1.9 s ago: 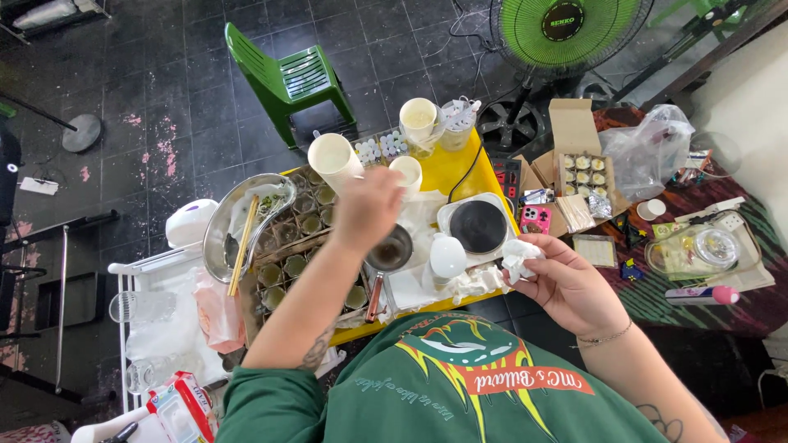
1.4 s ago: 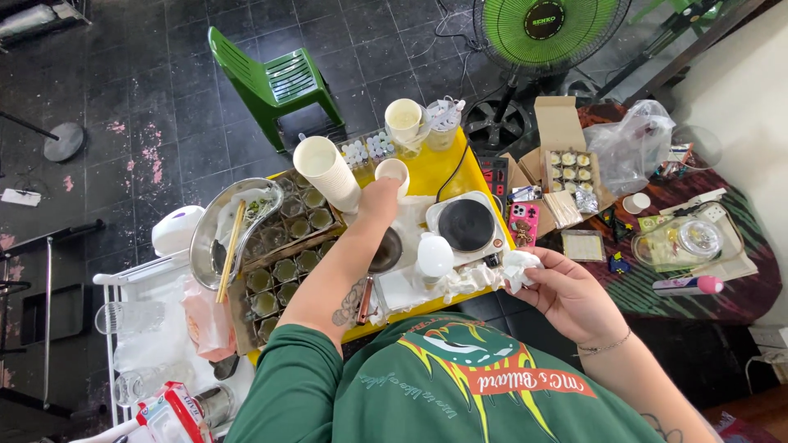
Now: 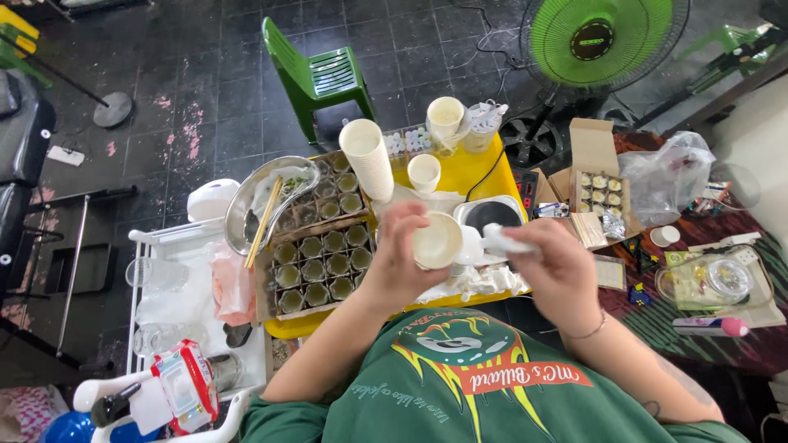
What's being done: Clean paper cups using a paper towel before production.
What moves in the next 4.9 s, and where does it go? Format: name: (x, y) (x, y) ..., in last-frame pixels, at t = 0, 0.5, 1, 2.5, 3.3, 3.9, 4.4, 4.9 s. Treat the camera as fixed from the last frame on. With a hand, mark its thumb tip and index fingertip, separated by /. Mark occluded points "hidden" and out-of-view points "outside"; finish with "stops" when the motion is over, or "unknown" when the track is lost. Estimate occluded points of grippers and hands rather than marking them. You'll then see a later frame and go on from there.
white paper cup: (436, 241) (424, 265) (434, 260) (451, 199) (436, 198) (437, 237) (415, 251) (407, 245)
left hand: (448, 258)/(423, 224) (444, 298)/(413, 233) (448, 282)/(432, 241) (451, 167)/(458, 174) (415, 167)/(435, 167) (422, 223)/(434, 212) (412, 273)/(404, 236) (397, 239)/(391, 217)
right hand: (514, 251)/(509, 233) (461, 292)/(446, 285) (455, 287)/(441, 277) (437, 274)/(453, 238) (494, 261)/(510, 206) (457, 271)/(443, 260) (447, 285)/(424, 272) (433, 325)/(407, 273)

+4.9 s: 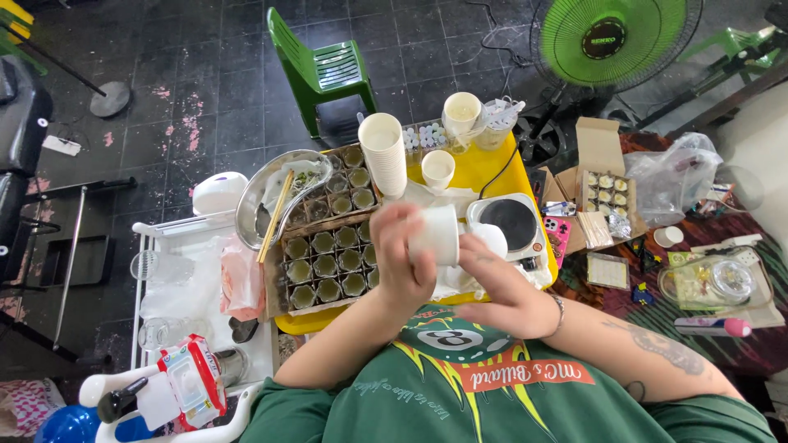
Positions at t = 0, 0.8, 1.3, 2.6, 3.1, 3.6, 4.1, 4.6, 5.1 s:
white paper cup: (435, 235) (458, 225) (455, 261) (445, 264) (437, 280) (395, 274) (375, 269) (362, 282) (352, 318)
left hand: (426, 228)/(418, 207) (479, 263)/(474, 234) (426, 233)/(456, 242) (468, 288)/(434, 240) (425, 247)/(442, 284) (408, 312)/(384, 253) (355, 257)/(383, 272) (347, 288)/(368, 257) (336, 308)/(340, 297)
right hand: (460, 316)/(433, 264) (474, 248)/(464, 232) (476, 286)/(457, 280) (469, 292)/(455, 276) (464, 301)/(439, 292) (419, 332)/(394, 291) (390, 299)/(375, 292) (364, 329)/(358, 305) (380, 334)/(377, 318)

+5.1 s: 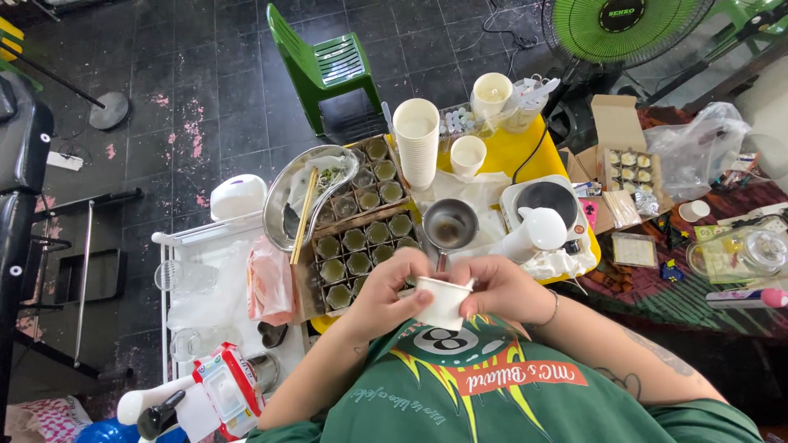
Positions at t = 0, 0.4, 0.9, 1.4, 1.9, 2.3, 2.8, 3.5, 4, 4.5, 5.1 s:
crumpled white paper towel: hidden (452, 254) (455, 252) (459, 251) (509, 221) (549, 197) (605, 194) (642, 209) (648, 212) (649, 216) (611, 224)
white paper cup: (441, 302) (445, 280) (449, 264) (458, 260) (542, 249) (589, 228) (477, 135) (436, 108) stops
white paper cup: (468, 154) (468, 154) (468, 154) (468, 154) (468, 154) (468, 154) (468, 154) (468, 154) (469, 150) (476, 148) (501, 148)
left hand: (424, 293)/(423, 282) (435, 277)/(441, 274) (443, 291)/(435, 286) (452, 267)/(462, 251) (537, 296)/(530, 279) (581, 274)/(577, 251) (473, 166)/(476, 159) (460, 135)/(440, 115) (472, 168)/(475, 169) (481, 160)/(480, 166) (523, 164)/(515, 163)
right hand: (462, 317)/(456, 301) (450, 270)/(458, 263) (463, 240)/(437, 236) (460, 275)/(449, 260) (532, 244)/(500, 224) (575, 250)/(552, 202) (624, 187)/(591, 181) (655, 196)/(631, 192) (659, 201)/(639, 197) (658, 204)/(639, 200) (594, 226)/(592, 233)

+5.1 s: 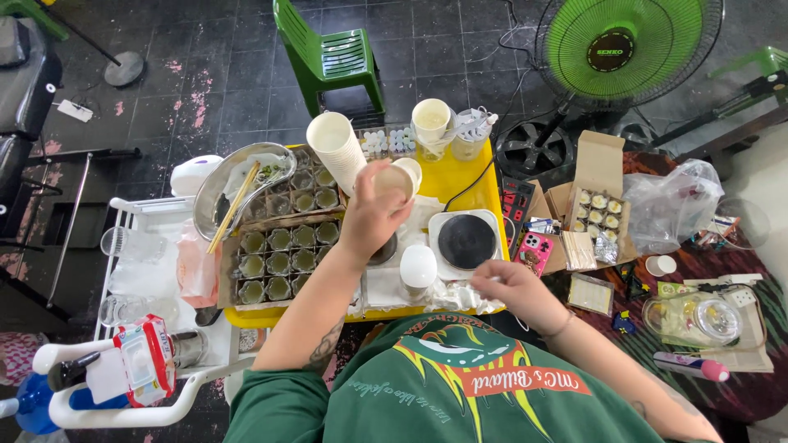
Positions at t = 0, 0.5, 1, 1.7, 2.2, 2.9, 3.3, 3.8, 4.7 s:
crumpled white paper towel: (495, 282) hidden hidden (444, 248) (421, 263) (378, 292) hidden hidden hidden
white paper cup: (394, 185) (399, 205) (400, 207) (365, 215) (345, 297) (345, 284) (358, 286) (317, 274) (350, 277)
left hand: (411, 204)/(397, 203) (400, 218)/(406, 197) (406, 223)/(406, 200) (382, 236)/(343, 183) (362, 332)/(372, 263) (363, 317)/(345, 272) (343, 270)/(367, 262) (315, 293)/(313, 245) (309, 258)/(355, 247)
right hand: (477, 280)/(476, 286) (399, 296)/(401, 229) (397, 292)/(401, 243) (442, 273)/(446, 227) (399, 300)/(376, 293) (374, 304)/(360, 295) (384, 327)/(351, 307) (341, 355)/(319, 301) (352, 324)/(331, 300)

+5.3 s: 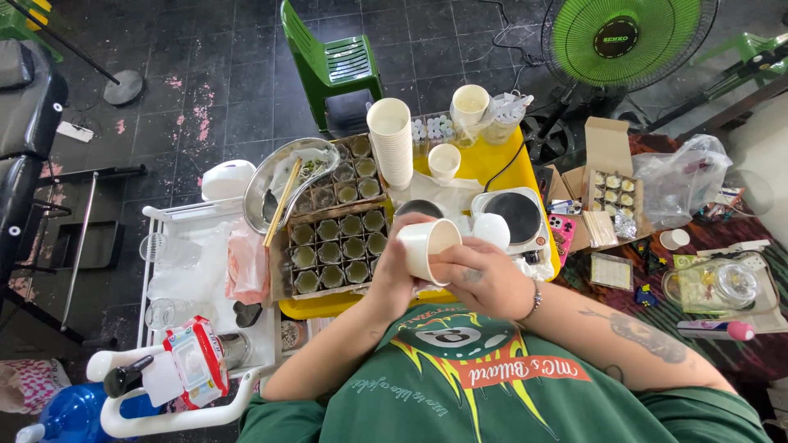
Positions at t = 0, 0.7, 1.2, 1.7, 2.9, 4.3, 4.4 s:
crumpled white paper towel: hidden hidden (482, 245) (469, 218) (565, 264) (526, 262) (510, 261)
white paper cup: (430, 250) (434, 261) (461, 276) (465, 248) (391, 119) stops
white paper cup: (445, 161) (445, 161) (445, 161) (445, 161) (445, 161) (467, 170) (468, 181)
left hand: (391, 238)/(428, 224) (402, 244)/(436, 268) (454, 277)/(442, 283) (457, 260)/(451, 256) (391, 142)/(401, 126) (459, 195)/(459, 189) (458, 205)/(457, 198)
right hand: (443, 286)/(431, 272) (456, 283)/(439, 281) (470, 265)/(475, 250) (480, 230)/(470, 214) (590, 257)/(565, 251) (514, 272)/(516, 246) (490, 280)/(500, 223)

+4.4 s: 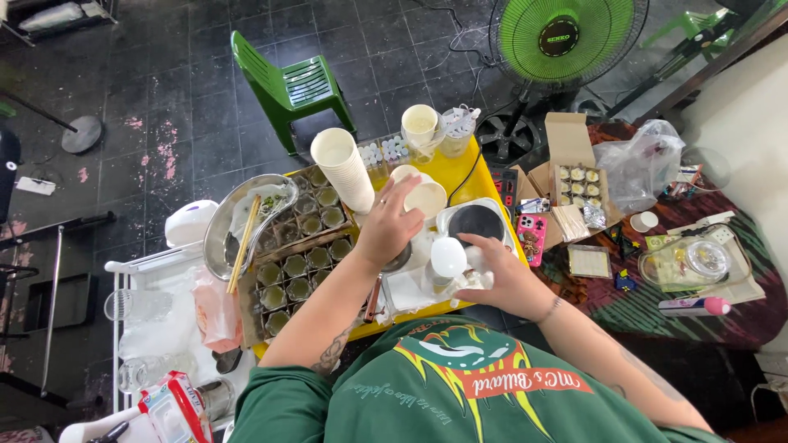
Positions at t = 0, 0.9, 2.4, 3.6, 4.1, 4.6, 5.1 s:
crumpled white paper towel: (477, 273) hidden hidden hidden hidden (409, 262) hidden
white paper cup: (425, 199) (424, 204) (412, 277) (401, 267) (412, 254) (407, 268) (411, 260)
left hand: (420, 222)/(417, 216) (424, 225)/(416, 195) (434, 302)/(415, 267) (386, 255)/(399, 240) (420, 295)/(396, 257) (381, 250)/(411, 233) (402, 271)/(398, 236)
right hand: (460, 295)/(462, 236) (422, 286)/(429, 242) (433, 289)/(417, 287) (422, 328)/(407, 293) (427, 281)/(416, 264) (437, 289)/(406, 290) (426, 291)/(418, 284)

